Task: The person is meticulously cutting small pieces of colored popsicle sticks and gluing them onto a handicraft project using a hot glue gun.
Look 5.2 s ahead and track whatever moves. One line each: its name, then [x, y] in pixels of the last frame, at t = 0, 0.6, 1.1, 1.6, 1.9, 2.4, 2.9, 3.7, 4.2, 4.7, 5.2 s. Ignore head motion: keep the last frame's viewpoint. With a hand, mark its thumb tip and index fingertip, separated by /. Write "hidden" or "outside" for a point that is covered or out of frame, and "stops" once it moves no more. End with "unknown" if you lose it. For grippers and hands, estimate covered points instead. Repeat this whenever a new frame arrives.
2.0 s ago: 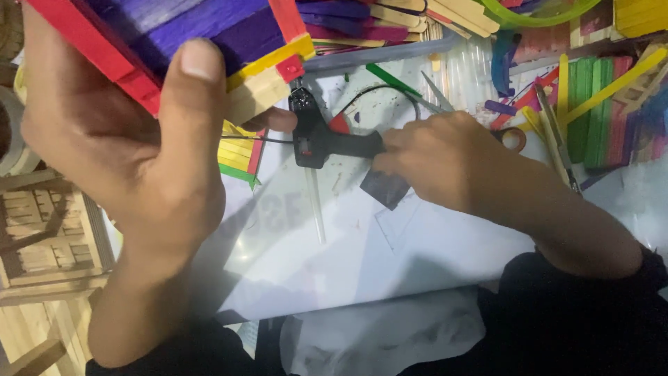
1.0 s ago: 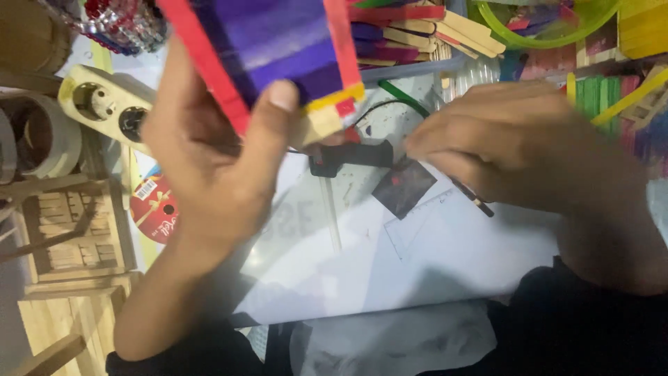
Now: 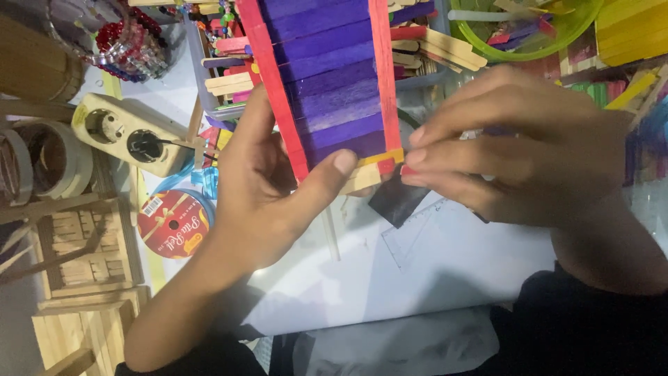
purple and red popsicle stick panel: [327, 75] [333, 82] [332, 83] [329, 84] [326, 83] [324, 83] [325, 84] [329, 84] [332, 85] [332, 83] [343, 85]
small red stick piece: [407, 170] [394, 176] [392, 176] [391, 175] [388, 175] stops
left hand: [348, 155]/[323, 83] [356, 162]/[328, 88] [368, 170]/[334, 90] [378, 178]/[342, 94] [379, 178]/[335, 97] [362, 174]/[330, 103] [378, 180]/[336, 99] [376, 180]/[335, 98] [376, 182]/[333, 97] [380, 176]/[338, 89] [379, 175]/[363, 107]
right hand: [395, 169]/[412, 165] [381, 180]/[395, 169] [377, 177]/[396, 165] [375, 178]/[392, 164] [376, 180]/[390, 162] [374, 174]/[390, 169] [376, 170]/[386, 164] [381, 171]/[388, 170] [382, 172]/[389, 167] [381, 178]/[386, 167] [386, 182]/[395, 157]

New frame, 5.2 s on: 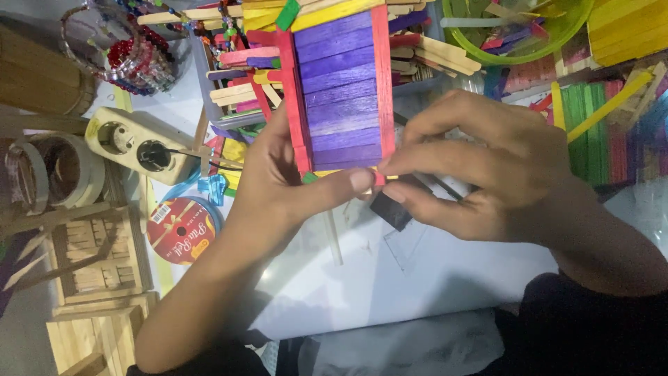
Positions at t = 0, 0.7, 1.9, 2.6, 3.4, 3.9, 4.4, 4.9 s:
purple and red popsicle stick panel: [337, 94] [320, 89] [307, 105] [142, 59] [101, 51] [169, 90] [176, 103] [179, 104]
black hot glue gun: hidden hidden hidden [329, 170] [433, 126] [473, 155] [473, 158] [482, 154]
small red stick piece: [380, 179] [376, 174] [376, 179] [292, 117] [263, 84] [314, 142] [315, 153] [315, 152]
left hand: [373, 179]/[357, 114] [361, 169]/[327, 104] [377, 183]/[323, 114] [280, 125]/[196, 76] [207, 100]/[135, 65] [266, 148]/[112, 75] [268, 153]/[142, 85] [269, 155]/[153, 94]
right hand: [383, 185]/[389, 161] [379, 176]/[382, 168] [383, 174]/[385, 175] [355, 199]/[338, 146] [411, 172]/[418, 78] [463, 159]/[461, 147] [452, 159]/[456, 136] [474, 167]/[474, 156]

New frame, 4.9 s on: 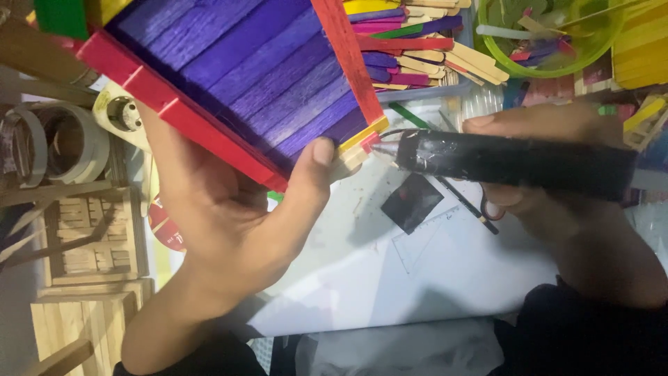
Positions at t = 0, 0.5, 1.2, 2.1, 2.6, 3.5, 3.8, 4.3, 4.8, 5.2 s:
purple and red popsicle stick panel: [238, 78] [205, 57] [168, 34] [302, 74] [357, 89] [373, 95] [369, 91] [370, 89] [373, 93] [375, 94]
black hot glue gun: [511, 162] [482, 166] [334, 163] [334, 163] hidden hidden hidden hidden hidden hidden
small red stick piece: [371, 142] [355, 130] [307, 83] [380, 140] [419, 174] [420, 170] [421, 169] [420, 170] hidden hidden
small red stick piece: hidden hidden hidden hidden [446, 180] [428, 186] [430, 184] [430, 184] [419, 177] [421, 174]
left hand: [319, 142]/[213, 64] [296, 123]/[187, 49] [240, 77]/outside [324, 121]/[273, 43] [381, 157]/[352, 70] [403, 167]/[374, 85] [404, 165]/[367, 79] [401, 163]/[369, 79] [406, 169]/[372, 78] [412, 176]/[375, 84]
right hand: [500, 174]/[501, 163] [484, 186]/[482, 137] [360, 183]/[347, 159] [409, 208]/[408, 204] [460, 189]/[450, 182] [410, 189]/[428, 181] [428, 172]/[435, 178] [430, 173]/[435, 188] [411, 170]/[420, 167] [410, 167]/[422, 168]

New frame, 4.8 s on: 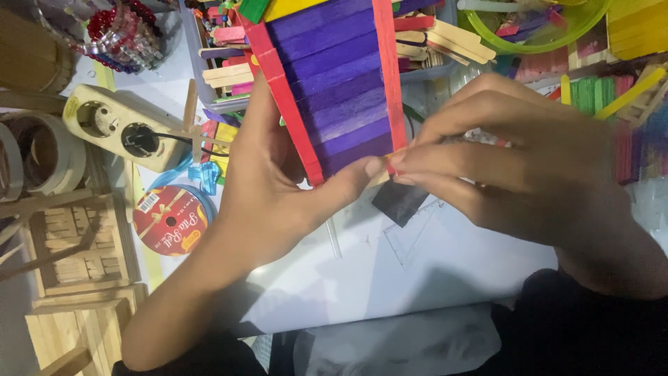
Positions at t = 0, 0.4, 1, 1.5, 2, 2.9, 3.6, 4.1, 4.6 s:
left hand: [377, 166]/[334, 69] [384, 173]/[338, 75] [383, 165]/[340, 76] [393, 174]/[341, 82] [386, 170]/[338, 81] [387, 170]/[342, 81] [388, 170]/[336, 77] [396, 176]/[341, 79] [388, 177]/[336, 91]
right hand: [386, 165]/[393, 163] [385, 161]/[396, 163] [382, 175]/[402, 162] [388, 169]/[394, 165] [392, 169]/[403, 157] [390, 169]/[410, 153] [394, 165]/[405, 157] [396, 176]/[407, 156] [394, 169]/[401, 164]

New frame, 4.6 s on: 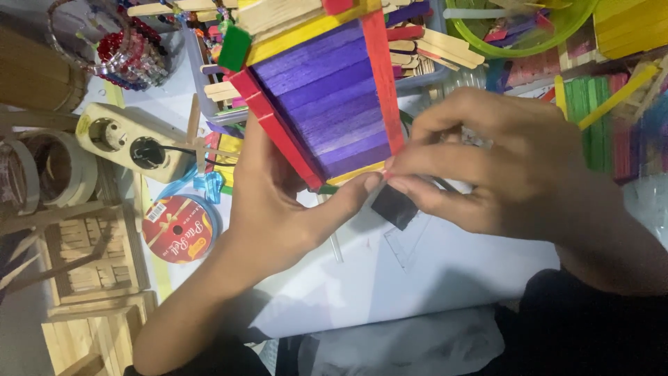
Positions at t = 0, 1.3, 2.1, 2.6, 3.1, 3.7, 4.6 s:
purple and red popsicle stick panel: [322, 101] [312, 101] [319, 86] [325, 96] [341, 82] [394, 96] [389, 48]
small red stick piece: [387, 174] [388, 161] [388, 161] [382, 172] [380, 175] [351, 148] [305, 106]
left hand: [376, 181]/[323, 102] [372, 176]/[319, 106] [362, 160]/[319, 86] [350, 141]/[314, 63] [360, 158]/[297, 46] [340, 128]/[270, 32] [315, 119]/[319, 100]
right hand: [384, 174]/[389, 169] [386, 181]/[400, 150] [394, 153]/[395, 151] [390, 169]/[393, 154] [383, 181]/[392, 160] [475, 78]/[499, 12] [498, 61]/outside

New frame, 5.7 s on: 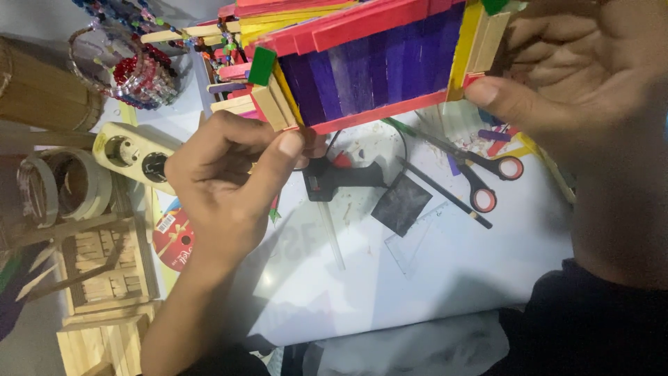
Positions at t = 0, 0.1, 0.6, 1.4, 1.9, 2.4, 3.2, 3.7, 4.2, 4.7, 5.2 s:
purple and red popsicle stick panel: [374, 68] [376, 65] [381, 75] [397, 66] [401, 77] [379, 61] [385, 60] [404, 70] [415, 112] [401, 125] [405, 121]
small red stick piece: [292, 128] [293, 126] hidden hidden hidden hidden [303, 120] [321, 131] [334, 156] [345, 179] [355, 199]
left hand: [295, 136]/[282, 153] [297, 135]/[286, 148] [297, 137]/[289, 144] [308, 152]/[277, 153] [351, 180]/[307, 181] [318, 149]/[286, 157] [281, 119]/[290, 123] [303, 136]/[314, 114] [349, 193]/[359, 187] [340, 200]/[354, 195] [344, 198]/[354, 196]
right hand: [472, 83]/[515, 4] [475, 77]/outside [471, 81]/[516, 23] [460, 60]/[525, 35] [463, 39]/[513, 21] [490, 46]/[526, 6] [488, 84]/outside [523, 66]/[499, 51] [511, 60]/[486, 65] [489, 65]/[473, 72] [499, 58]/[480, 62]

